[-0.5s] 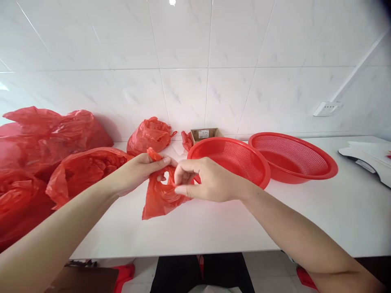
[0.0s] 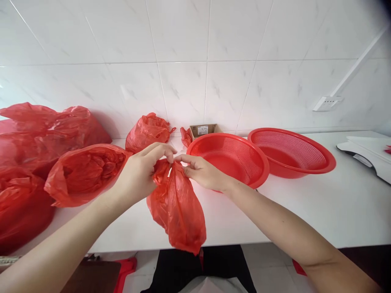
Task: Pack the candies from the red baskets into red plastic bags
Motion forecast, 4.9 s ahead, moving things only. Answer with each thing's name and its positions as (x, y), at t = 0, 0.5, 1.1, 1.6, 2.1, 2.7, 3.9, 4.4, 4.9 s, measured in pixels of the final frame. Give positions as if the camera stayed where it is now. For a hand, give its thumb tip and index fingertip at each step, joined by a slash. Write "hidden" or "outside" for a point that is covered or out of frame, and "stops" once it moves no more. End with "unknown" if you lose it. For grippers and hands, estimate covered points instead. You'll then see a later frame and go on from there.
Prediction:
red plastic bag: (177, 205) (181, 180) (185, 195) (171, 195) (178, 203) (177, 210) hidden hidden hidden
right hand: (177, 167)/(170, 165) (202, 151)/(207, 158) (171, 164)/(173, 169) (181, 170)/(181, 167) (179, 187)/(177, 172) (180, 186)/(178, 189) (191, 230)/(192, 234) (191, 232)/(193, 233) (225, 226)/(220, 219)

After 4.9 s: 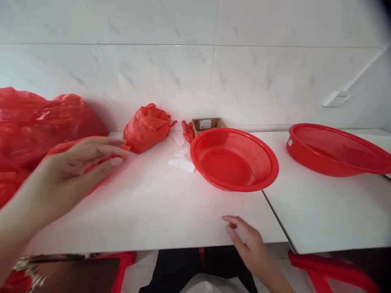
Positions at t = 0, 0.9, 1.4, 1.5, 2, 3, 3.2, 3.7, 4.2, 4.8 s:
red plastic basket: (234, 160) (231, 157) (253, 173) (254, 173) (255, 171) (264, 163) stops
red plastic basket: (339, 151) (339, 151) (338, 147) (339, 147) (339, 145) (309, 141) stops
red plastic bag: hidden hidden hidden hidden hidden hidden hidden (96, 160) (186, 209) (192, 195)
left hand: (133, 159)/(136, 154) (210, 160)/(206, 158) (217, 166)/(213, 162) (217, 167)/(213, 162) (221, 173)/(212, 168) (121, 153)/(104, 148) unknown
right hand: (231, 227)/(225, 220) (274, 184)/(277, 174) (327, 160)/(345, 157) (327, 160)/(343, 159) (328, 170)/(335, 167) (274, 192)/(274, 186) (243, 196)/(239, 194) (221, 205)/(217, 207) (202, 200)/(200, 200) (213, 193)/(213, 189)

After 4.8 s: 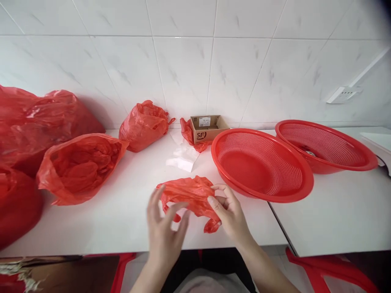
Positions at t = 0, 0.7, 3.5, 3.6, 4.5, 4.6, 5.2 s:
red plastic bag: (189, 198) (183, 205) hidden (202, 221) (208, 195) (215, 196) (215, 199)
red wrapped candies: hidden hidden (245, 169) (245, 169) (245, 169) (243, 168) (230, 162)
left hand: (181, 209)/(182, 206) (147, 203)/(154, 199) unknown
right hand: (211, 196)/(211, 192) (224, 216)/(212, 204) (290, 215)/(290, 200) (281, 236)/(268, 224) (241, 165)/(238, 154) (240, 172)/(241, 160) (228, 166)/(227, 158)

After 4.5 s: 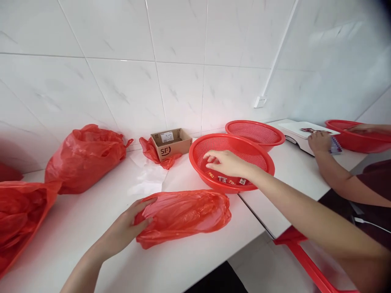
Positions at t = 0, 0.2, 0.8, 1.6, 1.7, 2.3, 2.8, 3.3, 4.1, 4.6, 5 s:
red plastic bag: (183, 216) (191, 213) (192, 216) (190, 217) stops
red wrapped candies: (211, 174) (211, 174) (196, 172) (180, 217) (180, 217) (180, 217) hidden hidden hidden hidden hidden
red and white wrapped candies: (222, 179) hidden hidden (225, 166) (226, 164) (206, 164) (177, 216) stops
red wrapped candies: hidden hidden hidden (238, 173) (238, 173) (238, 173) (238, 173) (232, 165) (183, 228) stops
red and white wrapped candies: (243, 181) (243, 181) (243, 181) (243, 181) (243, 181) (243, 181) (243, 181) (243, 181) (243, 181) (235, 180) (230, 180)
left hand: (152, 214)/(158, 197) (162, 210)/(165, 196) (164, 222)/(163, 197) (163, 229)/(162, 196) stops
right hand: (207, 171)/(202, 162) (210, 178)/(208, 166) (195, 176)/(192, 169) (224, 167)/(223, 165) (224, 166)/(224, 164) (198, 158)/(199, 161) (201, 164)/(200, 160) (227, 167)/(229, 167) (211, 171)/(207, 164) unknown

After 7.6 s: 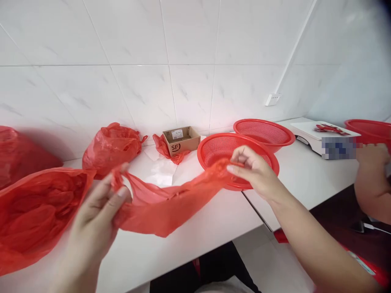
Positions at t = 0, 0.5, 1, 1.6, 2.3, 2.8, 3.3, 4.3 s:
red plastic bag: (171, 205) (183, 195) (188, 197) (168, 211) (166, 201) (157, 177) (175, 202) (162, 179)
left hand: (123, 190)/(119, 169) (174, 228)/(162, 212) unknown
right hand: (230, 165)/(238, 163) (206, 215)/(208, 196) (201, 204)/(201, 204) (189, 206)/(186, 191) (202, 184)/(207, 166) (209, 146)/(210, 145) (227, 188)/(223, 173) (211, 134)/(212, 132)

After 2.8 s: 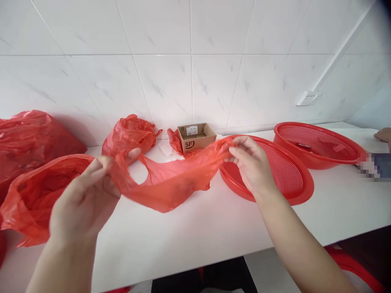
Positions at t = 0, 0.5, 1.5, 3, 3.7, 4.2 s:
red plastic bag: (171, 181) (187, 209) (177, 185) (182, 216) (176, 198) (193, 209)
left hand: (106, 167)/(113, 172) (131, 235)/(131, 232) (111, 144)/(110, 149) (170, 178)/(182, 170) (141, 181)/(156, 187) (180, 183)/(182, 197)
right hand: (231, 150)/(232, 149) (248, 201)/(244, 183) (237, 136)/(238, 135) (179, 172)/(175, 177) (194, 152)/(197, 159) (179, 174)/(175, 174)

